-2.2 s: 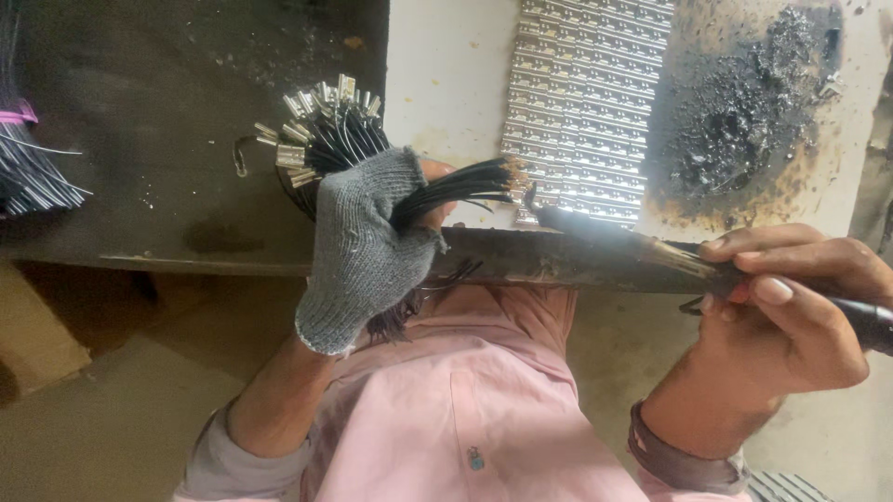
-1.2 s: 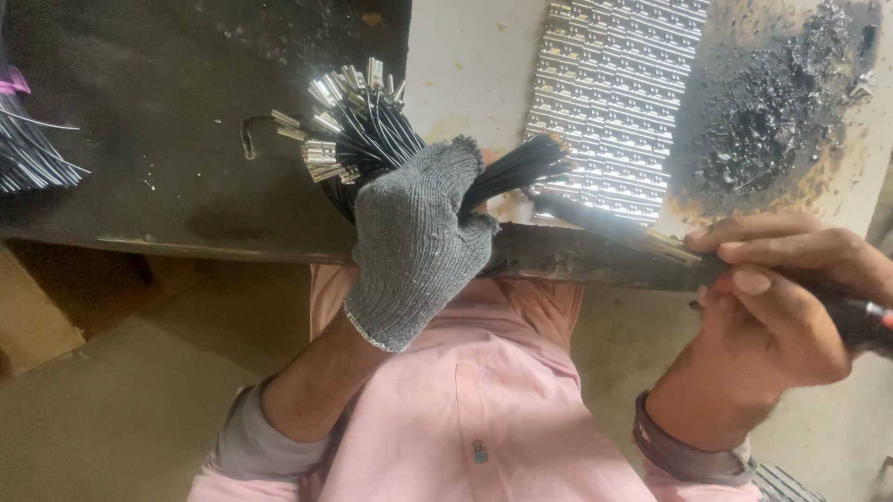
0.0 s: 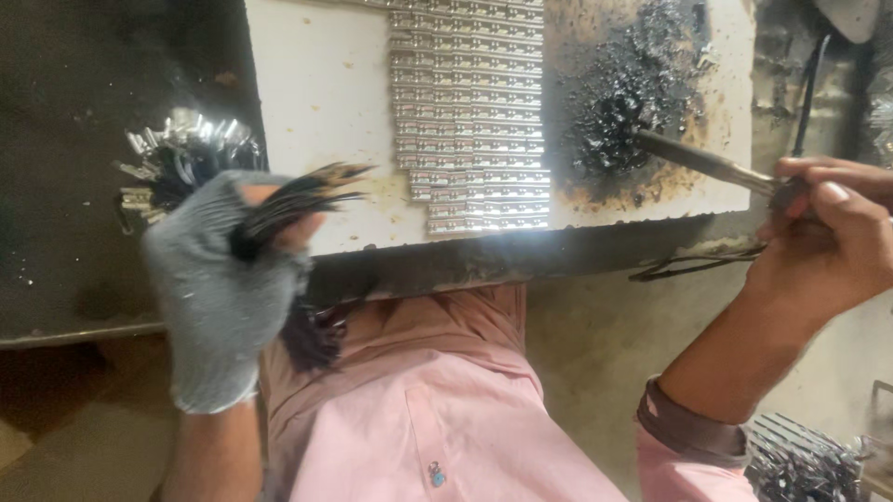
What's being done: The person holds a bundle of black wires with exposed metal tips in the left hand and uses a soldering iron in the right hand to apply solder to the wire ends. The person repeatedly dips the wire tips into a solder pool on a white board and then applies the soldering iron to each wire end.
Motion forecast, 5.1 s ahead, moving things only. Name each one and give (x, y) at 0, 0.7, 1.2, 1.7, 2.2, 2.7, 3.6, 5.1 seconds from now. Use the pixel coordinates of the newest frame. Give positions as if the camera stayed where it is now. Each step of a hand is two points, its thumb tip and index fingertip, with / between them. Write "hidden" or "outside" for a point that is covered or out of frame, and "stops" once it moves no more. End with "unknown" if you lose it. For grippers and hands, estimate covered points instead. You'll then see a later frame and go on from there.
bundle of black wires with metal tips: (209, 170) (250, 172) (259, 172) (249, 173) (153, 162) (214, 154) (257, 158) (200, 130)
soldering iron: (781, 191) (605, 236) (557, 316) (810, 215) (780, 193) (684, 222) (589, 213) (782, 189)
left hand: (296, 196)/(291, 195) (373, 200)/(364, 186) (376, 213)/(362, 192) (350, 208)/(346, 207) (270, 167)/(270, 176) (338, 183)/(338, 178) (372, 192)/(355, 177) (296, 150)/(296, 156)
right hand: (839, 210)/(817, 207) (613, 209)/(637, 223) (544, 297)/(550, 294) (880, 250)/(859, 229) (834, 211)/(812, 209) (713, 228)/(719, 225) (595, 195)/(610, 200) (824, 206)/(807, 199)

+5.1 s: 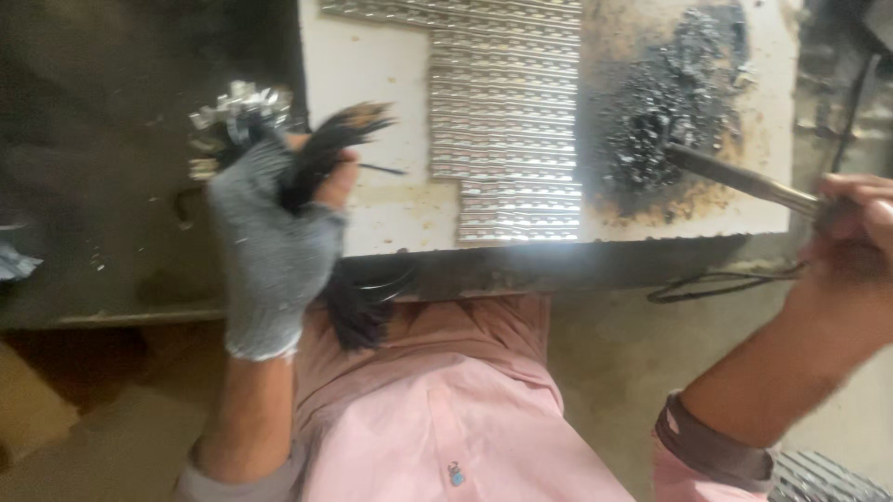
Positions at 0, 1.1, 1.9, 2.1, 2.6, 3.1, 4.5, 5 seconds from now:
bundle of black wires with metal tips: (257, 137) (283, 145) (272, 143) (206, 147) (256, 125) (273, 131) (168, 132) (250, 117)
soldering iron: (823, 211) (604, 199) (871, 237) (840, 227) (844, 222) (637, 191) (833, 220) (838, 210)
left hand: (340, 157)/(339, 163) (393, 170)/(379, 161) (370, 158)/(368, 158) (272, 139)/(267, 139) (357, 152)/(354, 157) (383, 146)/(378, 145) (235, 120)/(233, 105) (353, 149)/(353, 146)
right hand: (868, 230)/(850, 222) (623, 176)/(623, 184) outside/(878, 246) outside/(880, 240) outside/(877, 231) (684, 173)/(670, 193) outside/(873, 229) (874, 221)/(854, 219)

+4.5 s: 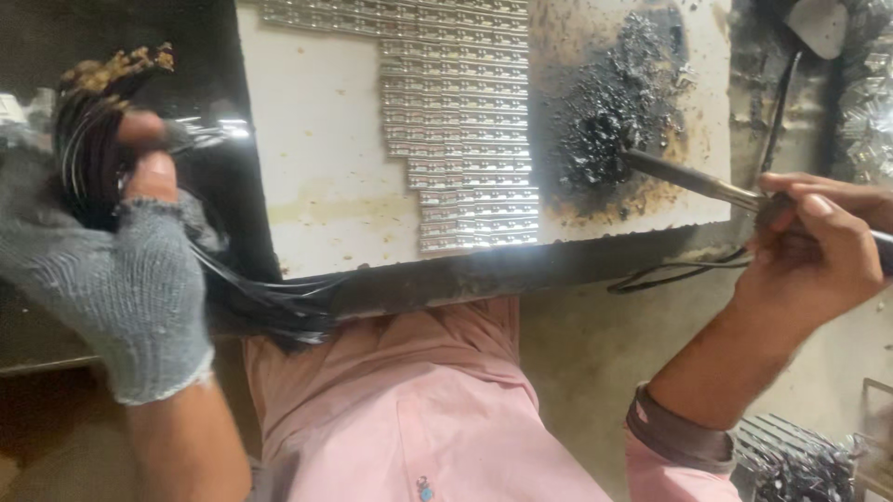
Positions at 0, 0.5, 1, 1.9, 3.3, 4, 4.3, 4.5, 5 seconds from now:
bundle of black wires with metal tips: (91, 160) (187, 139) (217, 124) (225, 129) (193, 110) (205, 98) (211, 107) stops
soldering iron: (770, 209) (774, 200) (588, 186) (573, 235) (757, 193) (600, 175) (566, 142) (568, 139) (564, 147)
left hand: (169, 143)/(165, 127) (304, 166)/(304, 163) (328, 138)/(325, 143) (335, 154)/(322, 146) (309, 129)/(308, 139) (339, 108)/(334, 109) (348, 110)/(341, 115) (343, 115)/(337, 114) (343, 120)/(334, 113)
right hand: (829, 216)/(805, 216) (805, 209)/(789, 207) (607, 160)/(618, 169) (584, 216)/(570, 228) (799, 203)/(785, 199) (638, 159)/(631, 173) (567, 125)/(588, 129) (598, 121)/(607, 137) (591, 135)/(586, 156)

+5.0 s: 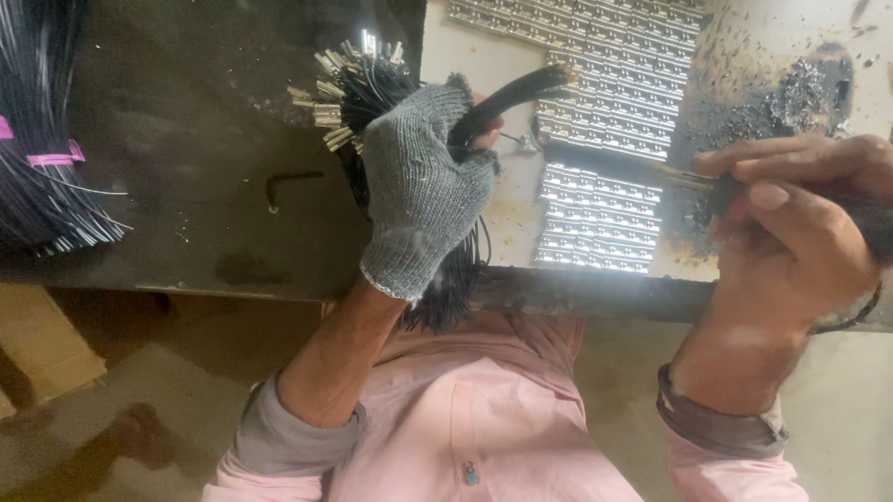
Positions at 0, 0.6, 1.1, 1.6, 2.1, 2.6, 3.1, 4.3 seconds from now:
bundle of black wires with metal tips: (377, 91) (378, 93) (379, 95) (322, 91) (374, 94) (375, 77) stops
soldering iron: (726, 191) (707, 242) outside outside outside outside outside outside
left hand: (494, 122)/(488, 115) (493, 136)/(485, 127) (478, 127)/(480, 120) (425, 93)/(416, 92) (472, 128)/(469, 132) (495, 97)/(478, 105) (494, 97)/(485, 102) (481, 110)/(489, 108)
right hand: (760, 185)/(752, 206) (701, 200)/(681, 188) outside outside outside outside outside outside

